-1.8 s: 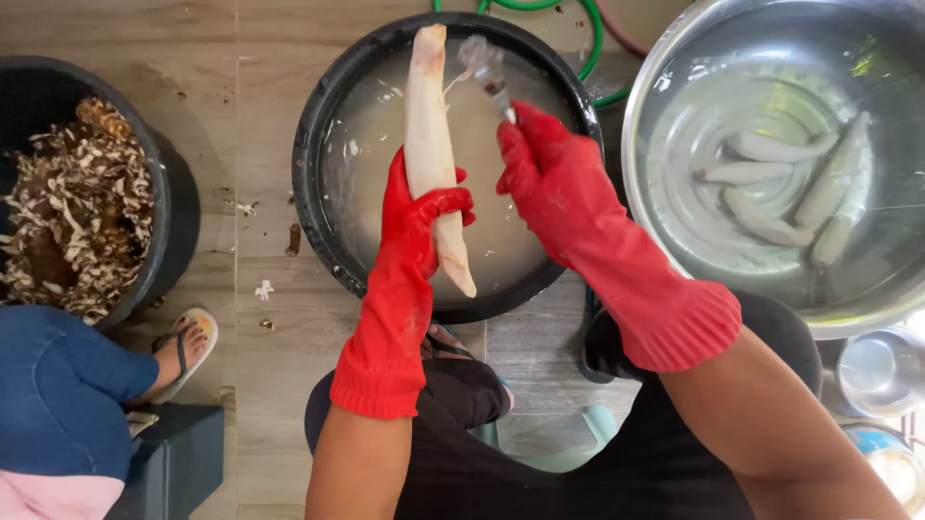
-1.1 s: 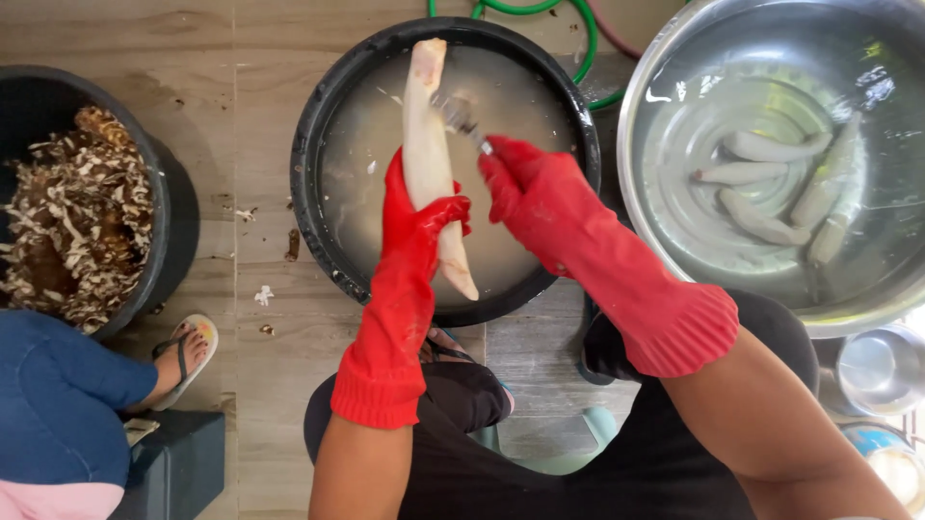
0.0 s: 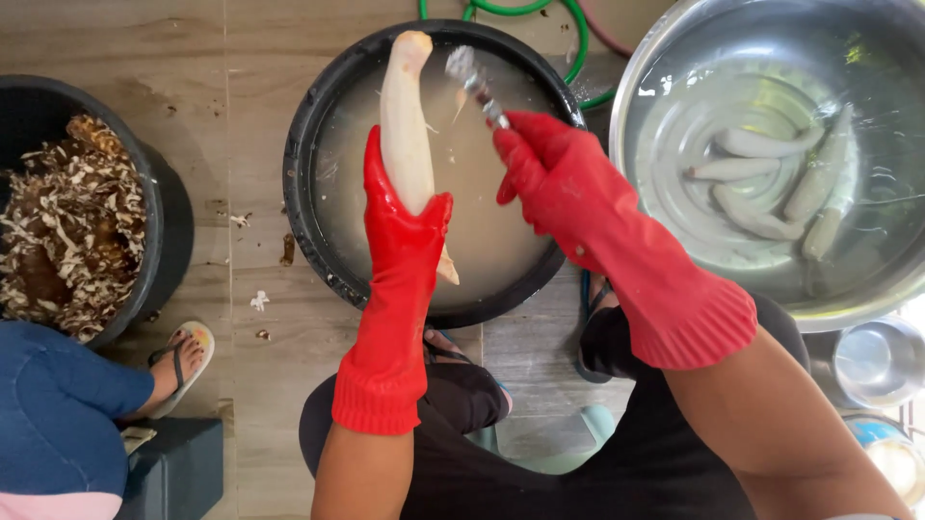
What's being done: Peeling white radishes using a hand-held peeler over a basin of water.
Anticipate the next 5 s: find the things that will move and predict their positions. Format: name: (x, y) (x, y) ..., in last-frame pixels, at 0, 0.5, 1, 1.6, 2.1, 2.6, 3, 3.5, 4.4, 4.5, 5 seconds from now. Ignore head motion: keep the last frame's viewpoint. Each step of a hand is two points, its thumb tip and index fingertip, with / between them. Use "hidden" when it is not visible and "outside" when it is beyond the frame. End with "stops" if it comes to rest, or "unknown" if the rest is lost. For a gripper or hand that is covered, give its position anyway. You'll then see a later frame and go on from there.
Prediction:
metal Y-shaped peeler: (476, 87) (482, 120) (491, 85) (473, 116) (491, 101) (481, 115) (434, 167) (414, 196) (458, 230) (452, 233) (424, 226)
long tapered white radish: (410, 159) (410, 164) (448, 196) (416, 181) (412, 191) (408, 198) (417, 203) (390, 192) (304, 194) (301, 194) (354, 184)
left hand: (447, 189)/(370, 133) (443, 199)/(402, 146) (478, 215)/(451, 169) (449, 201)/(418, 159) (456, 194)/(415, 155) (434, 182)/(395, 156) (386, 151)/(416, 166) (372, 142)/(356, 134) (259, 159)/(234, 160) (252, 162)/(231, 160) (314, 148)/(280, 148)
right hand: (500, 136)/(503, 124) (508, 156)/(511, 142) (511, 131)/(507, 96) (488, 165)/(490, 139) (523, 140)/(521, 116) (513, 149)/(513, 130) (456, 199)/(456, 188) (448, 230)/(455, 212) (484, 244)/(515, 262) (478, 246)/(485, 252) (476, 258)/(456, 219)

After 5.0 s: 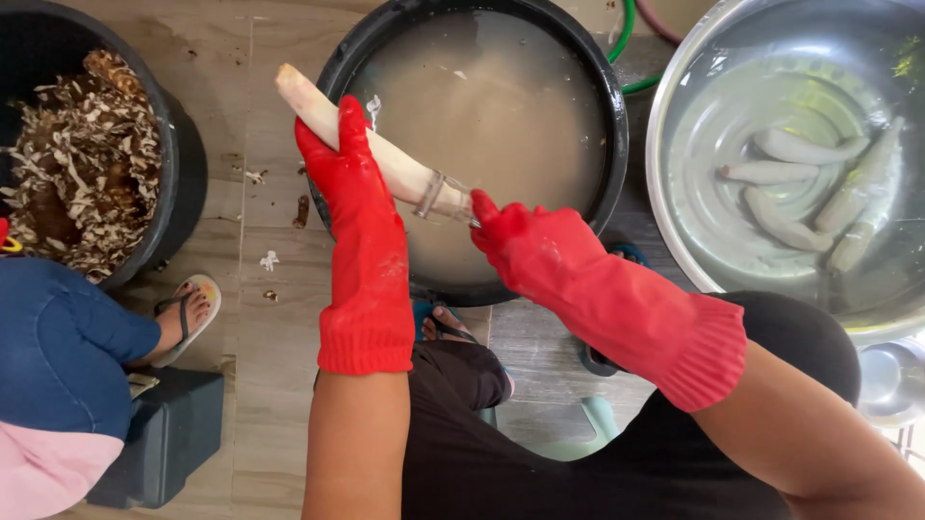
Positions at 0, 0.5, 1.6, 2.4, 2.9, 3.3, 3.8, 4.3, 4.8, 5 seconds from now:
metal Y-shaped peeler: (448, 204) (526, 204) (574, 170) (578, 14) (527, 28) (530, 24) (524, 31) (493, 74) (466, 123) (528, 55)
long tapered white radish: (379, 153) (420, 173) hidden (499, 110) (465, 129) (460, 114) (455, 101) (441, 99) (432, 100) (459, 95)
left hand: (344, 110)/(306, 108) (391, 145)/(373, 149) (529, 236)/(510, 238) (497, 207)/(483, 160) (479, 223)/(494, 170) (482, 205)/(470, 159) (469, 186)/(428, 140) (440, 165)/(400, 124) (460, 174)/(423, 120) (470, 180)/(435, 121)
right hand: (497, 242)/(481, 200) (572, 246)/(558, 224) (605, 205)/(609, 180) (598, 74)/(577, 52) (542, 93)/(536, 64) (533, 103)/(541, 76) (519, 97)/(527, 77) (494, 131)/(504, 121) (468, 171)/(483, 158) (503, 95)/(500, 96)

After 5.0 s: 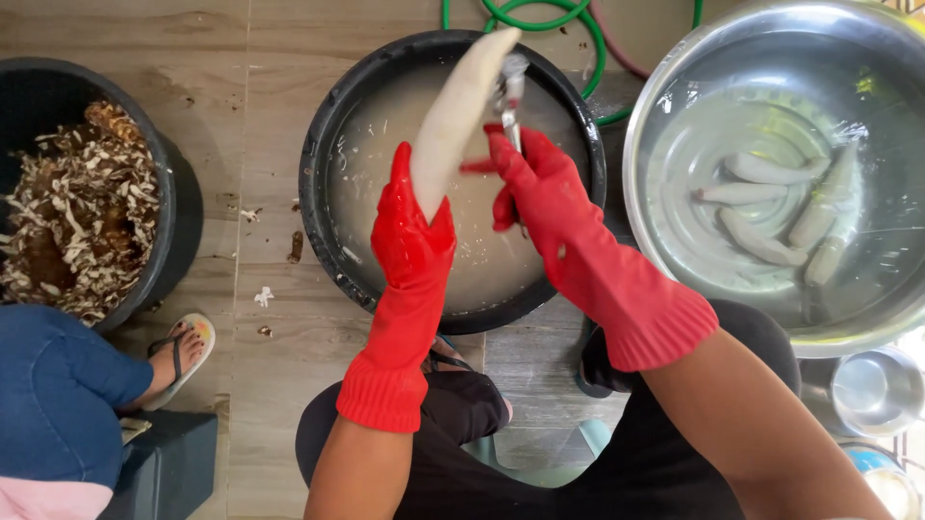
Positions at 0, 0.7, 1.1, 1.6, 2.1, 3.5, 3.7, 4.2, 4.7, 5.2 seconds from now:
metal Y-shaped peeler: (509, 98) (523, 87) (477, 168) (502, 132) (499, 118) (504, 96) (472, 145) (477, 120) (485, 91) (481, 113)
long tapered white radish: (448, 133) (426, 161) (425, 157) (438, 155) (438, 148) (458, 156) (427, 155) (421, 139) (435, 154) (446, 157)
left hand: (462, 210)/(426, 158) (436, 227)/(413, 185) (435, 222)/(413, 180) (438, 217)/(416, 177) (444, 212)/(420, 173) (470, 221)/(430, 181) (451, 217)/(416, 184) (453, 207)/(404, 160) (465, 225)/(429, 172) (462, 224)/(425, 177)
right hand: (488, 134)/(485, 134) (534, 125)/(532, 114) (486, 210)/(494, 184) (509, 186)/(515, 165) (493, 156)/(498, 151) (521, 145)/(523, 106) (482, 192)/(487, 165) (490, 172)/(493, 141) (503, 155)/(503, 104) (503, 168)/(510, 113)

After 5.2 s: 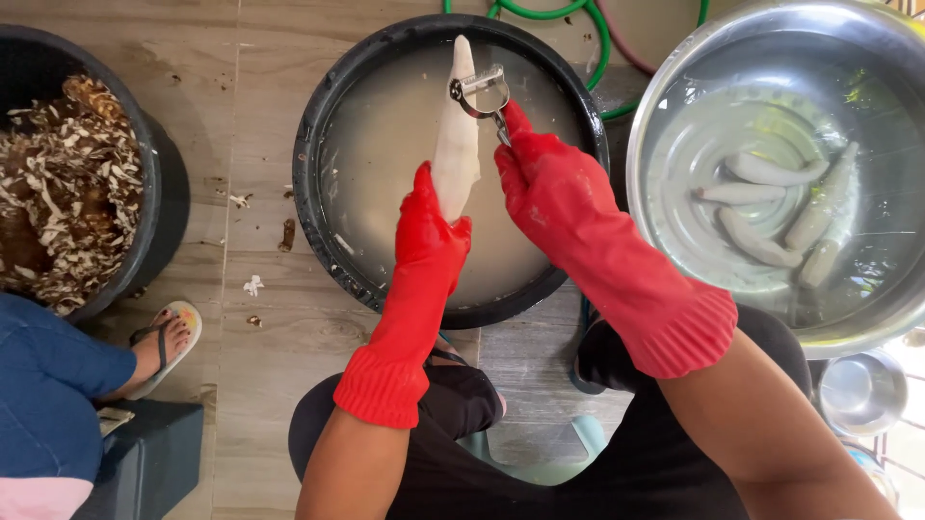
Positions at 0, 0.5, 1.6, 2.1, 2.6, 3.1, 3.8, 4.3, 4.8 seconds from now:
metal Y-shaped peeler: (487, 101) (488, 92) (543, 139) (575, 143) (572, 127) (519, 131) (581, 111) (568, 119) (540, 141)
long tapered white radish: (457, 147) (460, 149) (444, 194) (458, 231) (460, 143) (623, 233) (779, 276) stops
left hand: (463, 217)/(425, 166) (462, 214)/(419, 160) (471, 238)/(450, 213) (489, 250)/(470, 247) (505, 208)/(503, 168) (556, 235)/(538, 214) (439, 227)/(418, 211) (381, 237)/(376, 244) (400, 219)/(376, 226)
right hand: (509, 160)/(517, 102) (498, 156)/(506, 104) (573, 182)/(569, 161) (602, 196)/(601, 145) (593, 172)/(587, 147) (542, 184)/(542, 143) (603, 175)/(608, 116) (603, 180)/(598, 132) (578, 191)/(567, 144)

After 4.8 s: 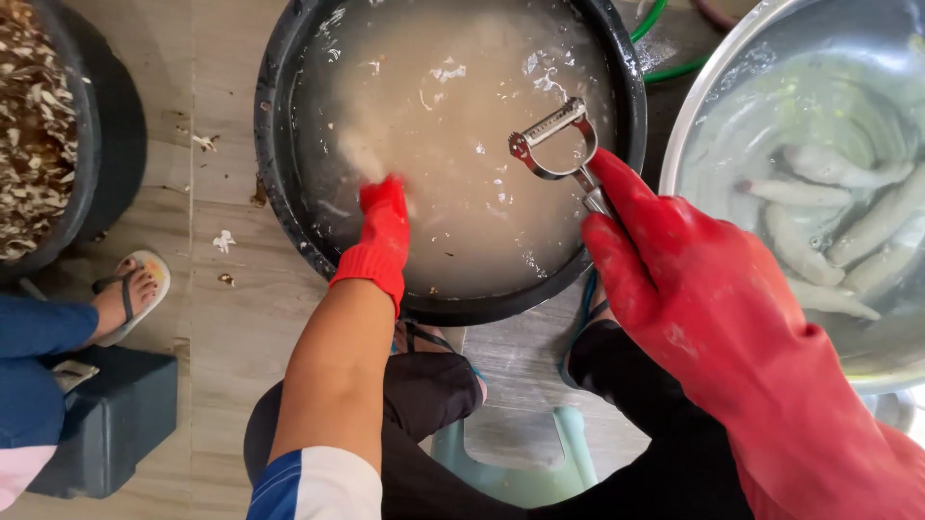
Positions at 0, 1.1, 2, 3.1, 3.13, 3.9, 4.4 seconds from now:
metal Y-shaped peeler: (562, 150) (505, 175) (504, 149) (450, 230) (461, 205) (434, 224) (483, 146)
short club-shaped white radish: (364, 156) (441, 171) (443, 138) (420, 121) (424, 126) (407, 122) (432, 115)
left hand: (395, 176)/(368, 180) (487, 222)/(448, 184) (455, 190)/(411, 156) (433, 177)/(381, 133) (436, 175)/(384, 130) stops
right hand: (602, 232)/(598, 156) (526, 269)/(530, 205) (501, 265)/(509, 205) (473, 285)/(477, 236) (485, 272)/(491, 221) (454, 294)/(461, 241) (490, 236)/(493, 190)

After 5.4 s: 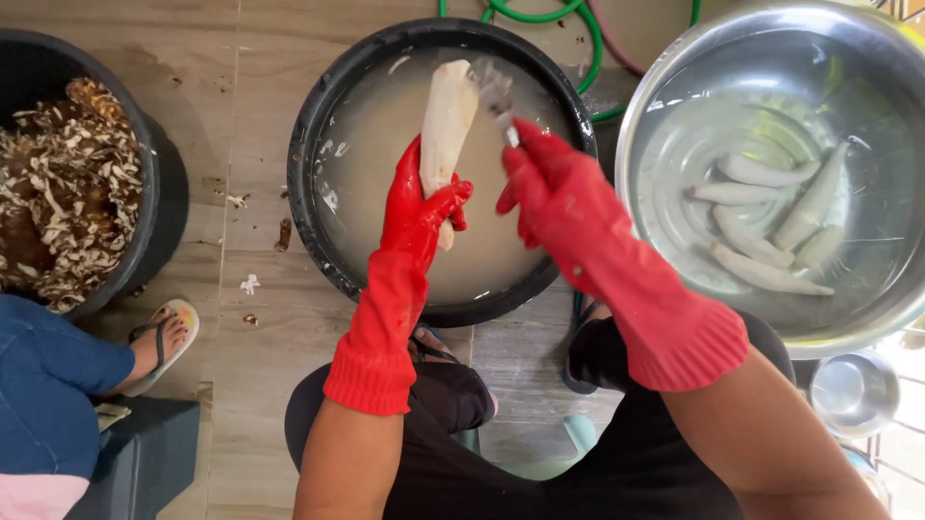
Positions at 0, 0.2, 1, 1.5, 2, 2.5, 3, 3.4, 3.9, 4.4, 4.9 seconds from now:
metal Y-shaped peeler: (497, 100) (444, 181) (486, 125) (451, 200) (471, 145) (452, 193) (466, 186) (528, 163) (572, 110) (513, 107) (479, 98)
short club-shaped white radish: (442, 142) (419, 132) (441, 158) (419, 139) (436, 137) (426, 127) (432, 132) (440, 212) (485, 181) (455, 148) (433, 134)
left hand: (470, 198)/(424, 129) (449, 175)/(418, 124) (471, 197)/(442, 135) (464, 229)/(422, 136) (455, 208)/(412, 124) (464, 194)/(395, 117) (447, 192)/(386, 125) (460, 232)/(434, 209) (488, 215)/(477, 201) (474, 201)/(440, 171) (459, 189)/(438, 164)
right hand: (509, 160)/(512, 136) (474, 221)/(477, 191) (495, 187)/(496, 157) (482, 224)/(479, 197) (484, 207)/(485, 178) (483, 209)/(487, 183) (485, 205)/(492, 180) (548, 207)/(550, 182) (575, 173)/(575, 145) (528, 175)/(527, 140) (500, 166)/(497, 128)

